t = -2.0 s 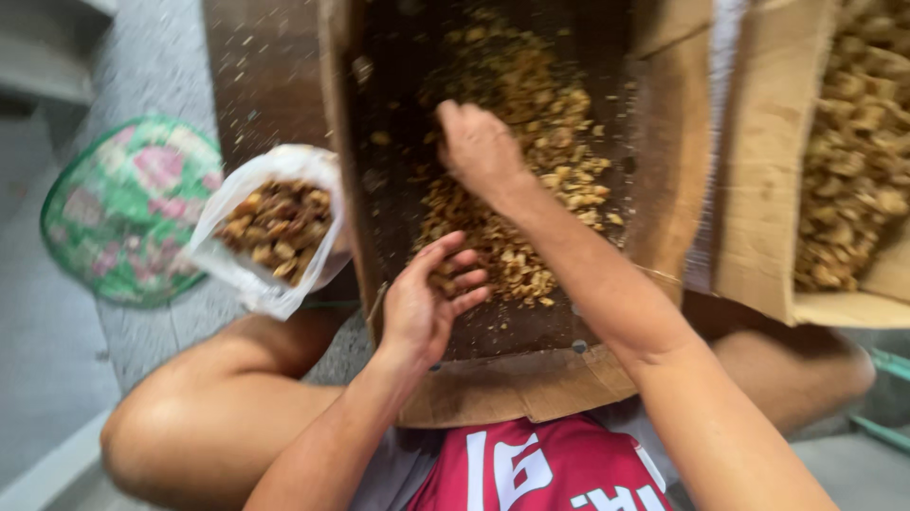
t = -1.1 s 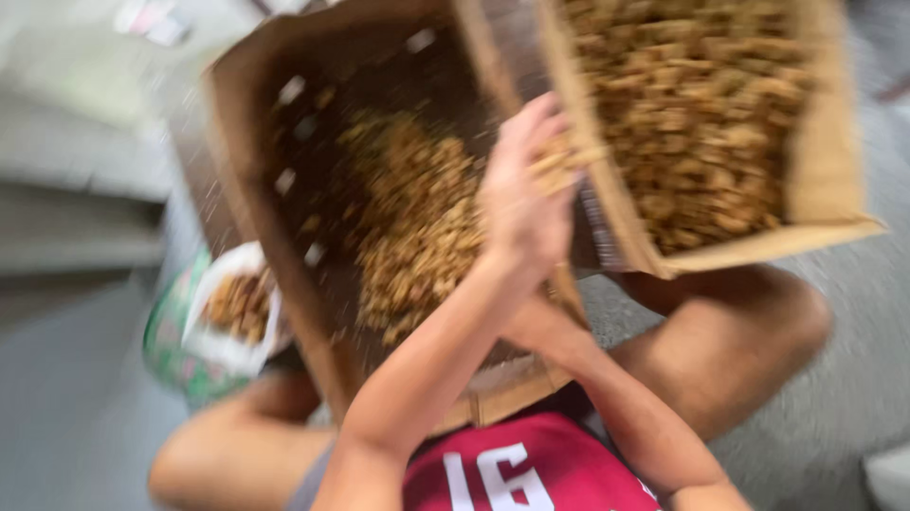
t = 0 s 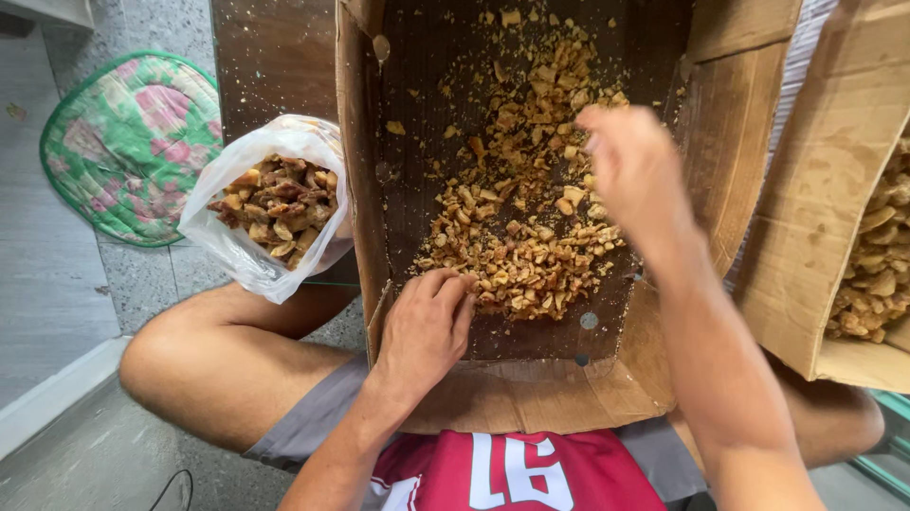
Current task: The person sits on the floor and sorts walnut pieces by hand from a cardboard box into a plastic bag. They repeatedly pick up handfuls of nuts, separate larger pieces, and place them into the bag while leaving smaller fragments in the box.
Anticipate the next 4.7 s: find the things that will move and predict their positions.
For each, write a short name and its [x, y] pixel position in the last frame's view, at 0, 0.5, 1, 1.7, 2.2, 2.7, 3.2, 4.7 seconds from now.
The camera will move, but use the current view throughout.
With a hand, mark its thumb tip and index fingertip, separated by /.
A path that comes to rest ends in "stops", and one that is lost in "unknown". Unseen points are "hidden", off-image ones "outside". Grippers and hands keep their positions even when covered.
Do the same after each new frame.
handful of golden nut pieces: hidden hidden [471, 286] [459, 304] [456, 301] [460, 307] [473, 326] [461, 309]
golden nut piece: hidden hidden hidden hidden [556, 203] [580, 267] hidden hidden
left hand: [470, 295]/[470, 277] [485, 267]/[499, 259] [463, 247]/[486, 239] [442, 253]/[475, 262] [434, 260]/[466, 263] [439, 264]/[474, 268] [459, 280]/[491, 301] [438, 274]/[473, 272]
right hand: [588, 149]/[571, 132] [550, 201]/[559, 185] [489, 195]/[485, 178] [483, 199]/[496, 182] [558, 213]/[553, 203] [603, 274]/[573, 269] [508, 290]/[503, 270] [495, 272]/[489, 251]

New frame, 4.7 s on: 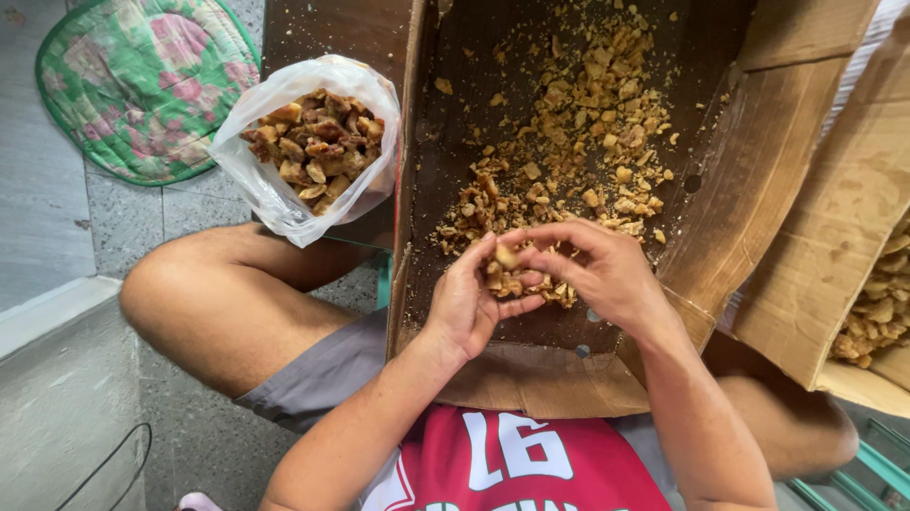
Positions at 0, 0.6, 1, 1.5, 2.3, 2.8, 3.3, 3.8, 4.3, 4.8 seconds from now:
handful of golden nut pieces: [502, 278] [487, 278] [507, 282] [519, 284] [514, 294] [513, 281] [521, 320] [531, 305] [558, 308] [662, 295]
left hand: [485, 238]/[519, 242] [473, 235]/[488, 257] [493, 240]/[516, 260] [509, 241]/[537, 257] [510, 250]/[545, 249] [507, 243]/[530, 238] [524, 273]/[542, 281] [519, 262]/[547, 280] [549, 263]/[592, 270] [672, 250]/[703, 265]
right hand: [548, 244]/[544, 222] [556, 202]/[553, 188] [626, 258]/[620, 237] [582, 271]/[578, 235] [563, 145]/[557, 132] [545, 249]/[548, 229] [543, 315]/[547, 293] [633, 100]/[660, 87] [765, 284]/[731, 272] [650, 432]/[646, 403]

